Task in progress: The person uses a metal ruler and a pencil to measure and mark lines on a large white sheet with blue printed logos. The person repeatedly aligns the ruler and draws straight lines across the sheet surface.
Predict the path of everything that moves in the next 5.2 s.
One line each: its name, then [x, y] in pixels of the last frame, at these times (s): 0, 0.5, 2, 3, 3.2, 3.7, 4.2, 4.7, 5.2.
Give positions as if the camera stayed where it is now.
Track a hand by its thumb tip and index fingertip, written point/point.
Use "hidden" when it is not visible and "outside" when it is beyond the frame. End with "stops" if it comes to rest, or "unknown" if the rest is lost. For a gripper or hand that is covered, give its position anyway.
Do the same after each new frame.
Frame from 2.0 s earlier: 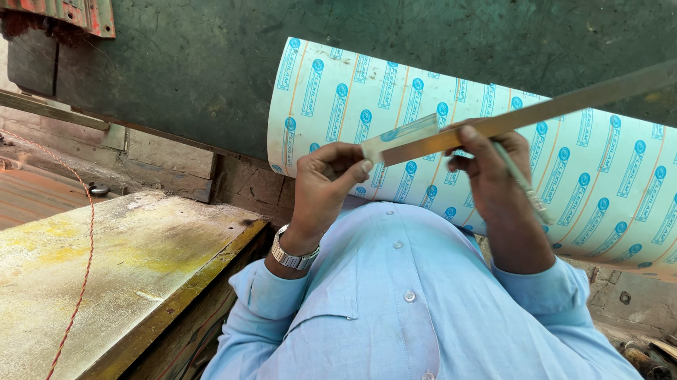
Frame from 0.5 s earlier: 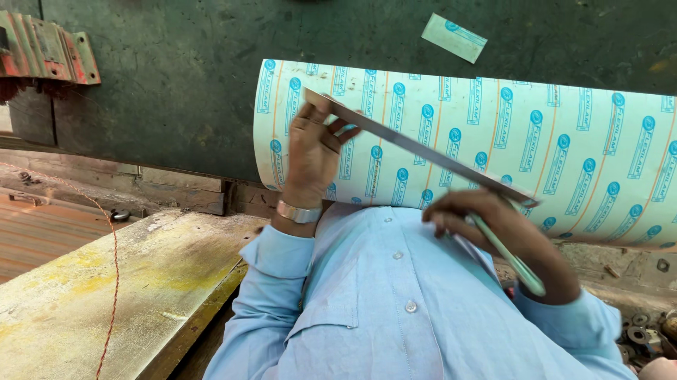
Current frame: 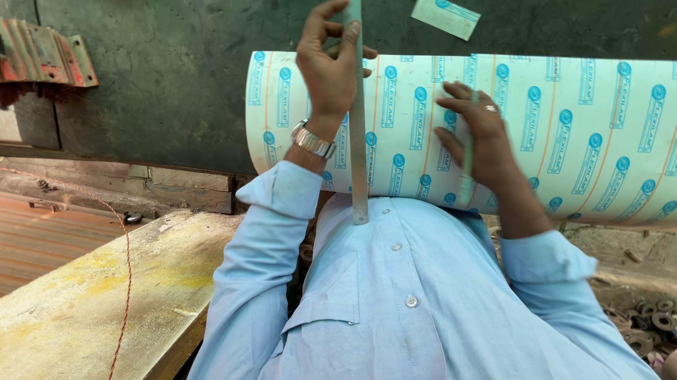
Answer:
metal ruler: [358, 111] [394, 123] [408, 102] [409, 101] [409, 101] [408, 103] [408, 102] [410, 99] [410, 93]
green pen: [467, 169] [449, 132] [450, 137] [451, 142] [452, 140] [450, 141] [454, 139] [459, 136] [445, 136]
left hand: [356, 24]/[345, 1] [404, 90]/[406, 71] [405, 114]/[414, 80] [404, 109]/[414, 83] [404, 110]/[414, 82] [403, 111]/[414, 84] [401, 110]/[414, 84] [404, 104]/[416, 82] [404, 94]/[414, 81]
right hand: [440, 131]/[442, 105] [430, 109]/[429, 96] [431, 126]/[437, 123] [433, 130]/[439, 128] [433, 130]/[439, 127] [432, 129]/[438, 129] [436, 128]/[444, 126] [452, 127]/[461, 122] [426, 127]/[434, 121]

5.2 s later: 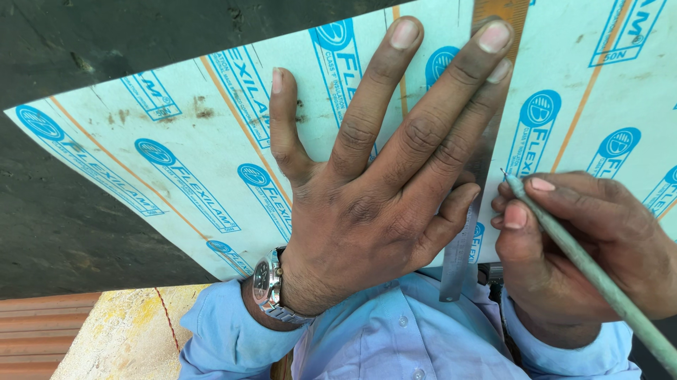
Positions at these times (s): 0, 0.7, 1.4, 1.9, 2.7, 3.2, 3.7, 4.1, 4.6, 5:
green pen: [592, 272] [608, 268] [593, 284] [582, 281] [573, 284] [555, 280] [559, 277] [557, 277] stops
left hand: [464, 168]/[497, 74] [461, 164]/[497, 78] [467, 172]/[499, 82] [468, 165]/[498, 81] [469, 170]/[497, 86] [467, 168]/[492, 82] [469, 166]/[495, 79] [475, 169]/[495, 83] [475, 173]/[498, 88] [473, 171]/[497, 89]
right hand: [523, 191]/[551, 182] [540, 187]/[572, 181] [516, 190]/[544, 184] [501, 188]/[529, 182] [502, 192]/[530, 187] [492, 189]/[516, 188] [493, 188]/[522, 184] [495, 186]/[519, 184] [493, 189]/[519, 184] [494, 191]/[522, 184]

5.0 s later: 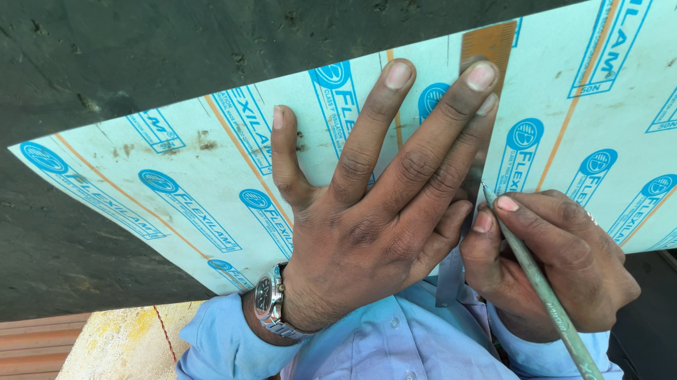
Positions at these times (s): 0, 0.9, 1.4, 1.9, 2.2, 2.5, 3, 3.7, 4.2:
metal ruler: [472, 169] [470, 165] [470, 167] [472, 166] [471, 165] [471, 165] [470, 163] [475, 198] [471, 267]
green pen: [543, 286] [542, 280] [543, 280] [545, 279] [542, 280] [541, 280] [543, 280] [607, 342] [676, 309]
left hand: [467, 189]/[487, 111] [465, 184]/[483, 110] [467, 185]/[482, 111] [462, 187]/[484, 106] [464, 185]/[483, 104] [464, 187]/[483, 106] [460, 184]/[480, 107] [477, 204]/[483, 116] [473, 255]/[480, 172]
right hand: [485, 205]/[512, 198] [485, 200]/[508, 193] [486, 203]/[509, 194] [489, 201]/[513, 194] [488, 200]/[510, 193] [490, 203]/[510, 193] [489, 198]/[509, 194] [548, 238]/[576, 226] [676, 235]/outside

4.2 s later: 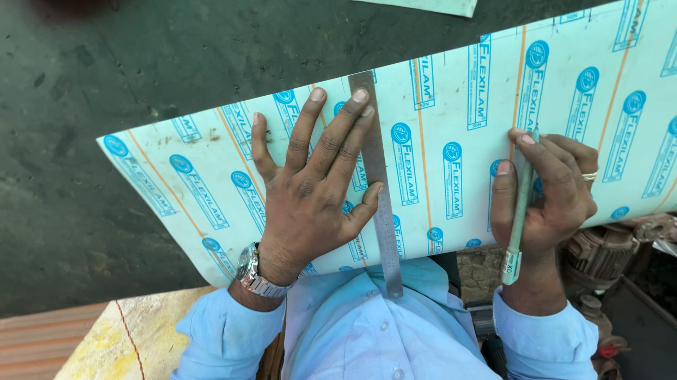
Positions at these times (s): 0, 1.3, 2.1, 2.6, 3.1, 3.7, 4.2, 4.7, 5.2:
metal ruler: [378, 185] [414, 174] [472, 158] [471, 145] [468, 129] [473, 117] stops
green pen: [520, 209] [528, 212] [524, 211] [559, 204] [585, 184] [572, 191] [524, 238] [556, 195] [548, 192]
left hand: [382, 182]/[367, 112] [416, 180]/[419, 104] [480, 159]/[486, 85] [482, 154]/[481, 84] [473, 140]/[476, 76] [471, 133]/[475, 72] [473, 136]/[481, 76] [465, 133]/[477, 78] [472, 130]/[475, 82]
right hand: [511, 160]/[523, 139] [513, 163]/[525, 144] [495, 160]/[512, 142] [536, 148]/[546, 141] [535, 170]/[542, 148] [518, 172]/[530, 157] [487, 187]/[479, 184] [505, 161]/[520, 152] [495, 152]/[513, 146]

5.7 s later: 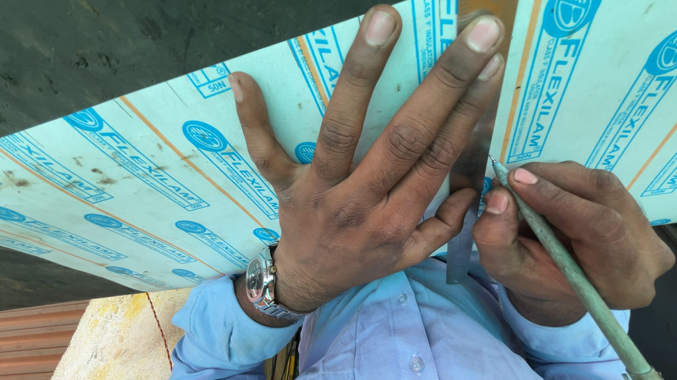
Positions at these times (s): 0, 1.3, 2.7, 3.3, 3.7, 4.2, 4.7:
metal ruler: [476, 142] [474, 144] [475, 142] [483, 154] [462, 223] [479, 228] [481, 188]
green pen: [570, 269] [564, 267] [563, 264] [617, 325] outside [605, 368] [539, 304]
left hand: [469, 169]/[480, 87] [464, 166]/[477, 86] [468, 166]/[480, 83] [464, 202]/[495, 106] [472, 292]/[498, 226] [489, 313]/[545, 291] [492, 257]/[533, 166]
right hand: [503, 180]/[531, 173] [498, 178]/[528, 172] [502, 176]/[530, 173] [538, 215]/[563, 205] [532, 298]/[540, 290] [565, 334]/[574, 319] [541, 261]/[581, 254]

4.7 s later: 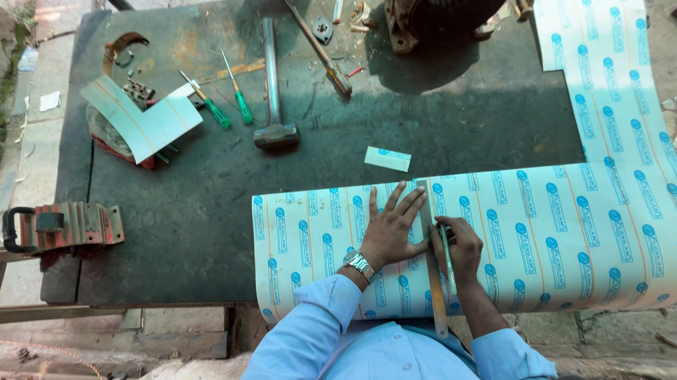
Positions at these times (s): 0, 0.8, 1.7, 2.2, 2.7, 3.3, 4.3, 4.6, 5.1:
metal ruler: [432, 259] [432, 247] [431, 240] [437, 249] stops
green pen: [447, 259] [448, 248] [443, 239] [447, 240] [447, 236] [446, 238] [452, 275] [449, 249] [450, 231]
cream terminal block with holes: hidden hidden hidden hidden hidden [336, 54] [407, 208] [357, 139] [358, 140]
left hand: [429, 241]/[422, 193] [431, 230]/[423, 186] [429, 225]/[422, 181] [384, 152]/[379, 126] [306, 32]/[279, 16] [332, 74]/[321, 43] [396, 217]/[393, 222] [360, 152]/[348, 136] [424, 212]/[420, 173]
right hand: [435, 226]/[438, 216] [433, 218]/[436, 209] [429, 212]/[434, 203] [430, 208]/[435, 202] [433, 205]/[439, 199] [431, 207]/[436, 201] [433, 226]/[443, 218] [434, 216]/[439, 210] [434, 206]/[445, 195]

